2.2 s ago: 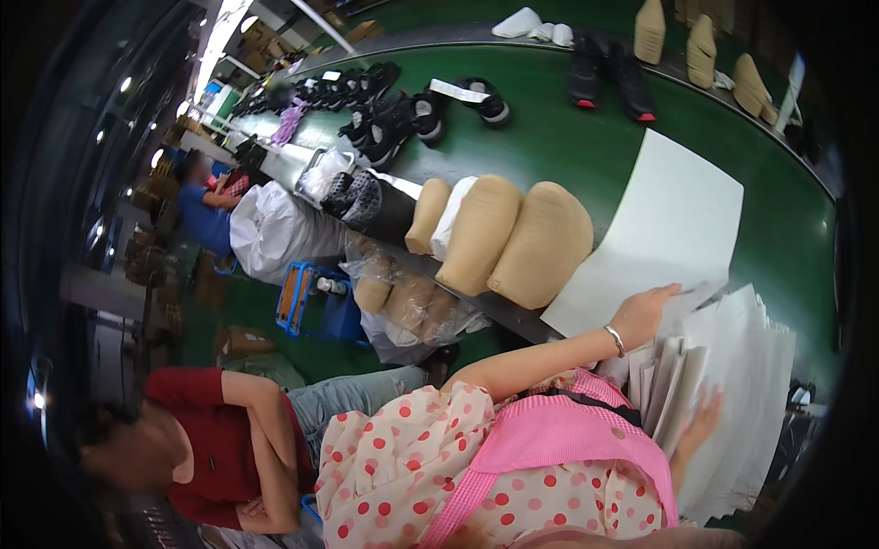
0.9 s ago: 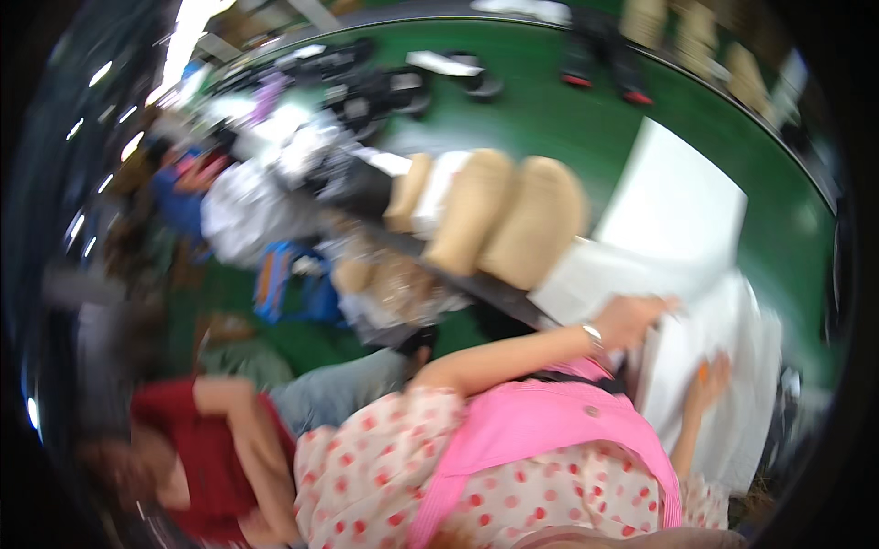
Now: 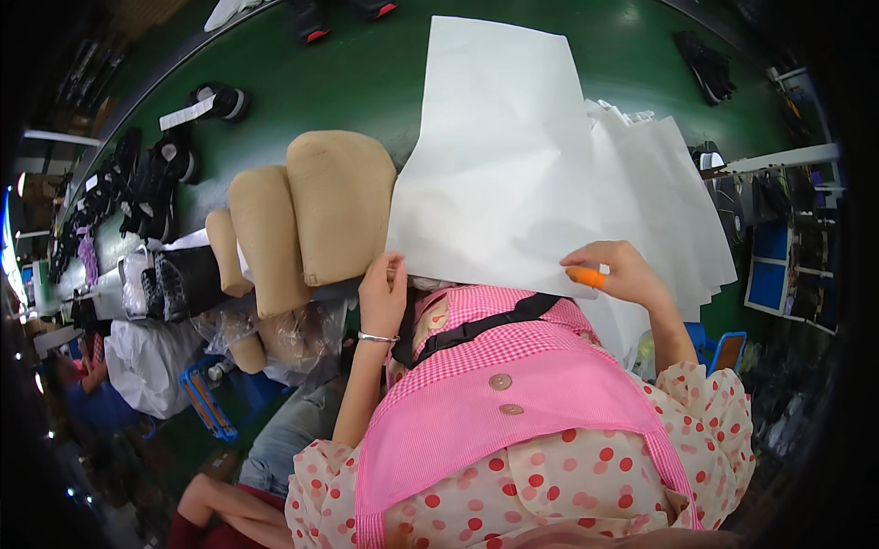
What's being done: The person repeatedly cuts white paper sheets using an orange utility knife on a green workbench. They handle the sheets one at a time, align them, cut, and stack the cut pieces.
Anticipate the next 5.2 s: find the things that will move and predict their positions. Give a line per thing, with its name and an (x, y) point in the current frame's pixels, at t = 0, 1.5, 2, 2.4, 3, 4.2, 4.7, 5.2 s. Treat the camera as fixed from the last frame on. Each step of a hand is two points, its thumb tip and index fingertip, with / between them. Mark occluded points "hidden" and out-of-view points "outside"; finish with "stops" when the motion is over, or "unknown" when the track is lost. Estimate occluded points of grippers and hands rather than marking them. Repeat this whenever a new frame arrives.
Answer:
white paper sheet: (497, 172) (530, 224) (502, 302) (498, 336) (494, 254) (490, 215) (495, 235) (506, 242)
left hand: (402, 266)/(400, 259) (456, 260)/(468, 228) (419, 300)/(421, 293) (407, 297)/(410, 293) (400, 283)/(405, 283) (390, 287)/(393, 284) (365, 283)/(368, 288) (289, 283)/(311, 276)
right hand: (574, 277)/(573, 272) (659, 330)/(651, 322) (688, 174)/(669, 169) (619, 262)/(628, 224) (605, 265)/(600, 268) (613, 264)/(616, 278) (673, 226)/(663, 227) (723, 195)/(711, 159)

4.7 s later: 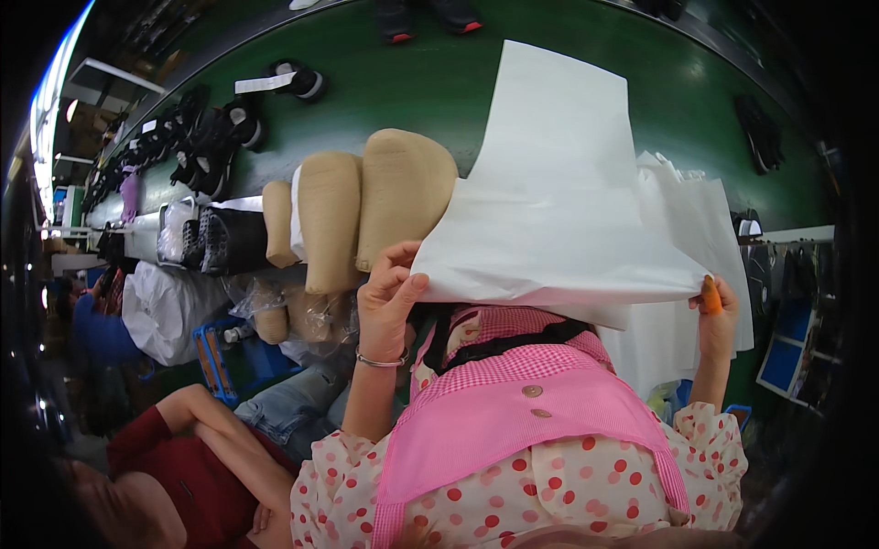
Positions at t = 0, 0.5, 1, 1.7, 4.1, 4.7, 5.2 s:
white paper sheet: (549, 261) (564, 265) (554, 267) (562, 247) (670, 221) (523, 224) (525, 226)
left hand: (426, 280)/(426, 285) (370, 258)/(389, 258) (321, 232)/(343, 224) (429, 207)/(446, 184) (588, 274)/(597, 223) (483, 254)/(499, 254) (475, 264)/(488, 260)
right hand: (706, 282)/(697, 282) (755, 258)/(749, 223) (759, 258)/(757, 223) (734, 266)/(724, 249) (725, 302)/(729, 273) (535, 302)/(534, 280) (603, 196)/(602, 192)

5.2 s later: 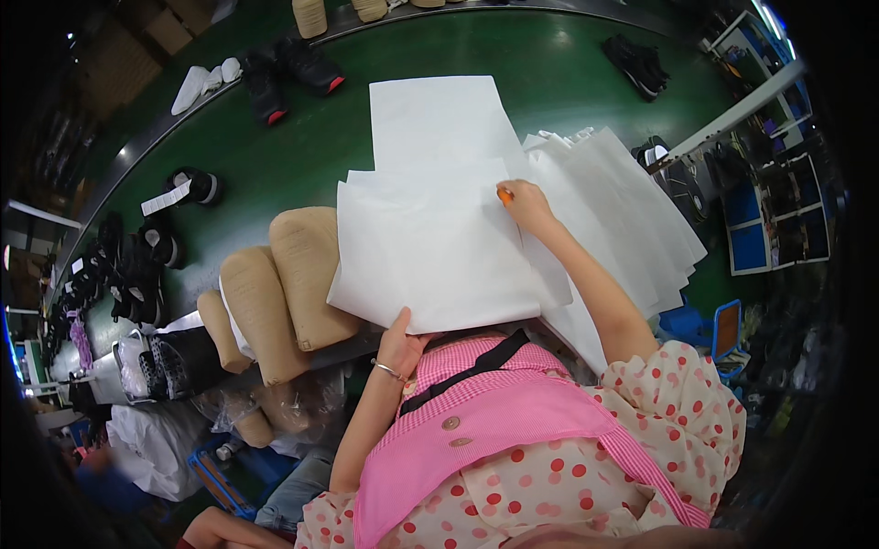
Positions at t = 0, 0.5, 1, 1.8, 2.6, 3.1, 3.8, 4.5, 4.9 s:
white paper sheet: (439, 254) (433, 256) (430, 235) (442, 251) (452, 246) (466, 253) (460, 250) (461, 252) (494, 249)
left hand: (407, 307)/(419, 299) (407, 316)/(414, 308) (411, 315)/(423, 313) (388, 338)/(374, 335) (391, 312)/(364, 297) (397, 342)/(397, 355) (399, 352)/(401, 359) (438, 325)/(422, 282) (462, 308)/(455, 256)
right hand: (502, 195)/(501, 191) (480, 195)/(486, 185) (480, 163)/(484, 159) (488, 163)/(483, 161) (512, 152)/(508, 150) (515, 147)/(512, 144) (488, 157)/(485, 144) (521, 277)/(500, 263) (552, 270)/(539, 256)

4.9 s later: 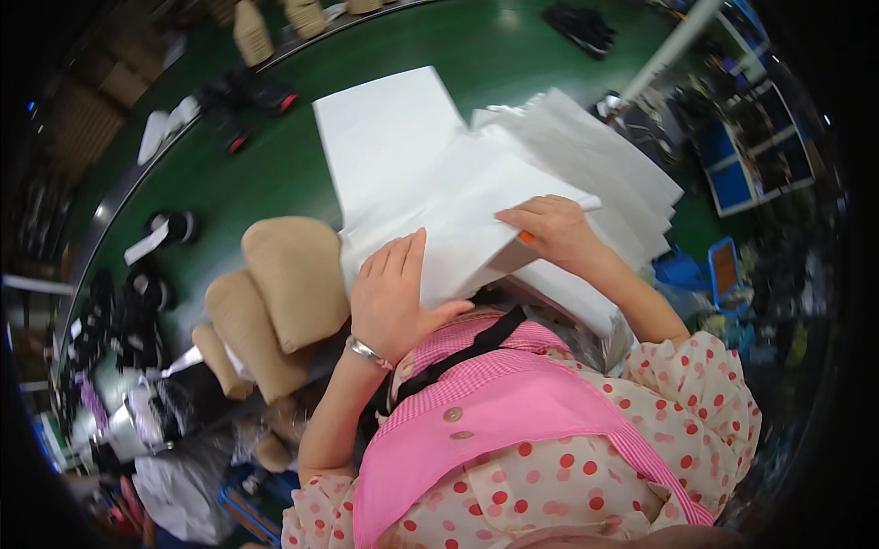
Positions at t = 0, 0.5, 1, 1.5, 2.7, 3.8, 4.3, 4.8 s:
white paper sheet: (460, 220) (544, 195) (735, 220) (611, 199) (576, 194) stops
white paper sheet: (391, 137) (391, 137) (391, 137) (391, 137) (402, 198) (412, 208) (405, 198) (404, 199)
left hand: (438, 281)/(419, 230) (451, 172)/(490, 134) (685, 140)/(729, 131) (521, 212)/(545, 202) (427, 296)/(433, 261) (405, 314)/(406, 303) stops
right hand: (523, 229)/(506, 217) (606, 216)/(598, 191) (780, 275)/(794, 255) (605, 312)/(593, 280) (500, 244)/(497, 220) (448, 302)/(443, 290) (447, 287)/(451, 282) (450, 285)/(455, 283)

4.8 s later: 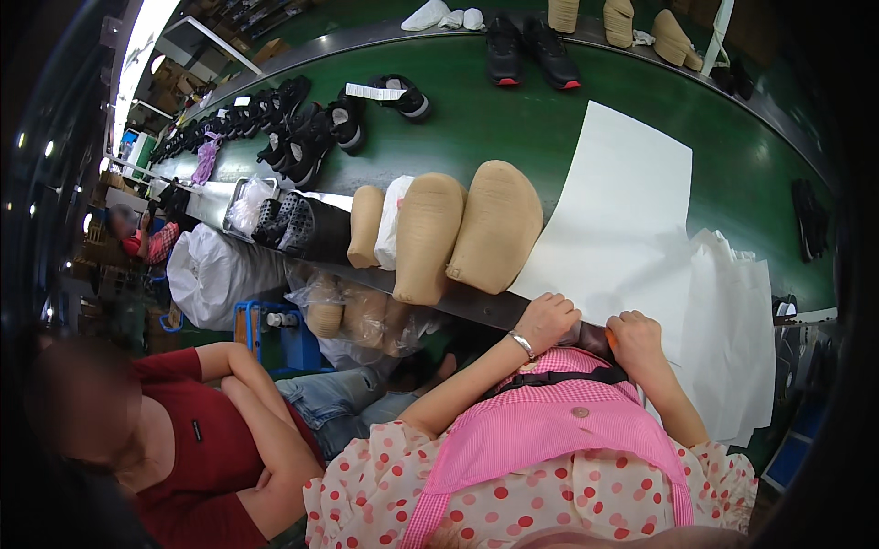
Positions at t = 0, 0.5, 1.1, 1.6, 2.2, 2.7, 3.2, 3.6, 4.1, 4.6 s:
white paper sheet: (618, 240) (628, 236) (644, 246) (649, 245) (649, 248) (646, 245) (683, 255) (641, 244) (611, 236) (609, 235)
left hand: (569, 321)/(573, 317) (582, 316)/(584, 306) (571, 297)/(568, 318) (562, 320)/(561, 339) (591, 312)/(582, 316) (562, 294)/(549, 265) (573, 278)/(571, 228) (599, 318)/(587, 281) (570, 314)/(553, 284) (569, 306)/(548, 279)
right hand: (611, 331)/(616, 332) (612, 331)/(621, 330) (608, 339)/(624, 338) (627, 318)/(629, 317) (605, 328)/(614, 328) (628, 324)/(629, 318) (671, 380)/(673, 374) (605, 364)/(610, 347) (571, 345)/(568, 324) (565, 339)/(561, 319)

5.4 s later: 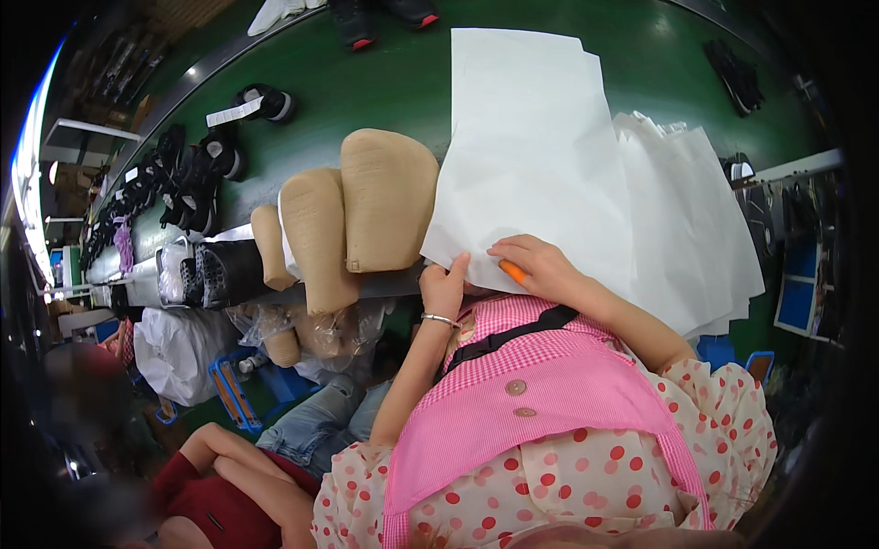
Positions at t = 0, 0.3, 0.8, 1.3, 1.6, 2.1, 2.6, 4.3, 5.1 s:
white paper sheet: (533, 178) (532, 177) (545, 172) (578, 205) (566, 206) (518, 195) (512, 209) (537, 235) (556, 230)
left hand: (465, 255)/(463, 266) (469, 247)/(471, 264) (486, 235)/(451, 184) (483, 266)/(476, 274) (450, 254)/(449, 252) (434, 245)/(448, 259) (436, 255)/(438, 254) (438, 300)/(447, 304) (439, 284)/(441, 278)
right hand: (506, 266)/(494, 252) (493, 281)/(488, 254) (609, 280)/(579, 262) (732, 187)/(731, 133) (725, 173)/(718, 145) (695, 177)/(669, 166) (628, 217)/(628, 210) (632, 302)/(628, 310) (639, 262)/(632, 262)

